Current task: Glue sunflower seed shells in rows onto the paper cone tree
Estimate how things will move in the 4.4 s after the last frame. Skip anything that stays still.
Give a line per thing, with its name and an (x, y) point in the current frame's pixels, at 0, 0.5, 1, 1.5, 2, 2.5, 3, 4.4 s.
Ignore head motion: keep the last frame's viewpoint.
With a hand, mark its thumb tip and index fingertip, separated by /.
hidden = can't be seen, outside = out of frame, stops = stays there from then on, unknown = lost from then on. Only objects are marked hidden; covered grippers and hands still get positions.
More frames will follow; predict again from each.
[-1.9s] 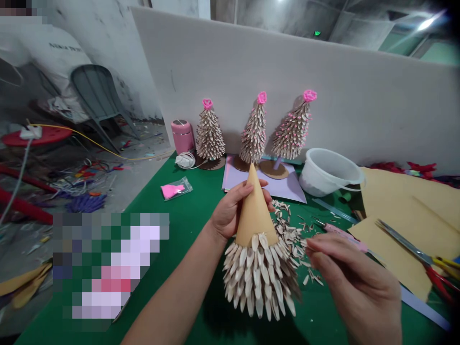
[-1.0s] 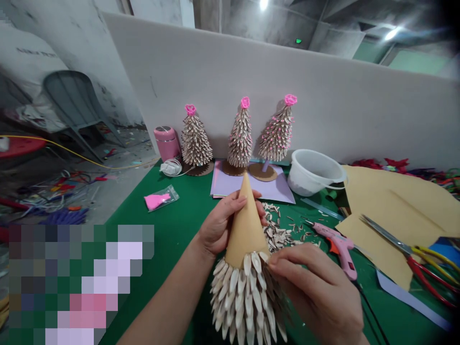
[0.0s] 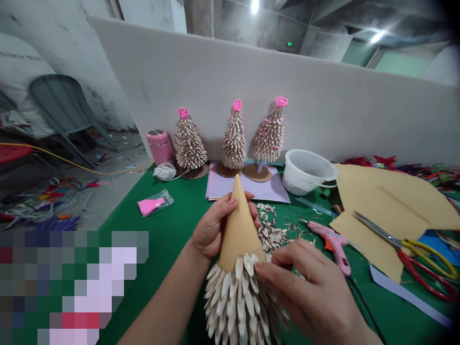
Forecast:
paper cone tree with seed shells: (241, 265) (241, 266) (240, 267) (240, 268) (240, 268) (240, 269) (242, 269) (269, 292)
left hand: (239, 201)/(251, 198) (240, 201)/(251, 199) (239, 202)/(252, 199) (240, 202)/(252, 199) (240, 202)/(253, 200) (240, 202)/(253, 200) (239, 202)/(253, 200) (263, 214)/(284, 223)
right hand: (270, 269)/(259, 271) (269, 269)/(258, 271) (269, 271)/(258, 273) (268, 271)/(257, 275) (267, 271)/(257, 275) (268, 272)/(258, 276) (276, 281)/(264, 266) (269, 203)/(251, 209)

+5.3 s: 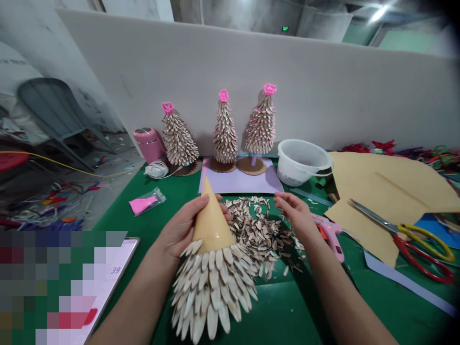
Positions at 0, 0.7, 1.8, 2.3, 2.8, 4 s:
paper cone tree with seed shells: (213, 261) (200, 221) hidden hidden (165, 257) (216, 234)
left hand: (214, 202)/(220, 200) (197, 175)/(208, 175) unknown
right hand: (275, 197)/(272, 194) (255, 223)/(247, 215) (230, 251)/(228, 215) (301, 196)/(299, 210) (266, 216)/(261, 208) (252, 232)/(248, 216)

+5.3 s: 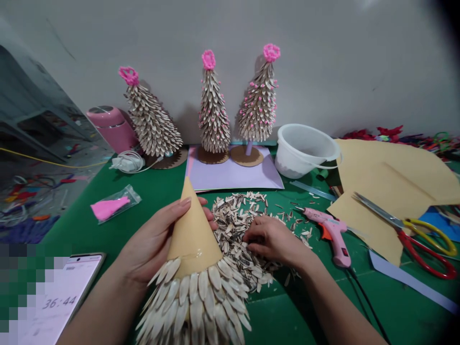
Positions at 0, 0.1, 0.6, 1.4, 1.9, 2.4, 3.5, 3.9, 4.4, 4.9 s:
paper cone tree with seed shells: (195, 268) (195, 269) (201, 278) (203, 279) (217, 272) (223, 253) (207, 262) stops
sunflower seed shell: hidden hidden hidden hidden (254, 213) (265, 215) (221, 251) stops
left hand: (195, 206)/(204, 203) (195, 208)/(203, 204) (201, 214)/(209, 210) (204, 217)/(211, 213) (218, 209)/(223, 206) (219, 182)/(222, 181) (215, 186)/(218, 188) stops
right hand: (249, 247)/(246, 244) (249, 246)/(246, 244) (265, 213)/(262, 217) (253, 239)/(252, 242) (263, 216)/(253, 209) (273, 223)/(273, 220) (238, 256)/(228, 258) (233, 260)/(226, 260) (234, 261)/(223, 263) (232, 263)/(222, 264)

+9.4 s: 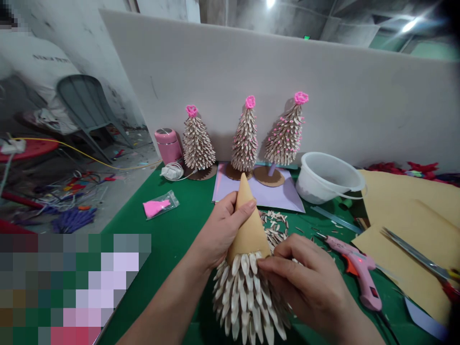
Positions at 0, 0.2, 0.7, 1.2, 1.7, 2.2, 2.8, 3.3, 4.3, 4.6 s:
paper cone tree with seed shells: (248, 262) (249, 262) (250, 263) (236, 260) (242, 340) outside outside outside (262, 306) (267, 315)
sunflower seed shell: hidden hidden hidden hidden hidden hidden (264, 233) (285, 243) (296, 259) (311, 279)
left hand: (259, 203)/(256, 202) (260, 202)/(256, 203) (257, 201)/(254, 201) (238, 194)/(237, 191) (236, 243)/(238, 239) (249, 261)/(254, 257) (242, 262)/(248, 259) (241, 261)/(246, 256) (258, 233)/(260, 229) (263, 239)/(265, 235)
right hand: (270, 269)/(259, 264) (269, 269)/(258, 265) (305, 277)/(297, 254) (334, 233)/(326, 230) (297, 251)/(295, 241) (285, 261)/(282, 245) (263, 233)/(262, 225) (286, 248)/(282, 237) (300, 267)/(297, 258) (313, 285)/(314, 286)

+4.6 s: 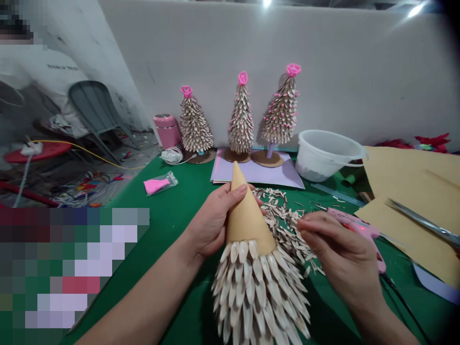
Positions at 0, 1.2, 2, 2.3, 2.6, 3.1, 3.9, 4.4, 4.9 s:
sunflower seed shell: (299, 224) (281, 248) (279, 249) (281, 252) (285, 267) (281, 267) stops
left hand: (250, 189)/(253, 189) (268, 184)/(265, 186) (268, 184)/(267, 188) (265, 182)/(266, 186) (274, 189)/(273, 193) stops
right hand: (302, 233)/(300, 226) (294, 263)/(281, 260) (291, 267)/(281, 260) (296, 272)/(295, 243) (293, 282)/(286, 263) (289, 277)/(278, 270) stops

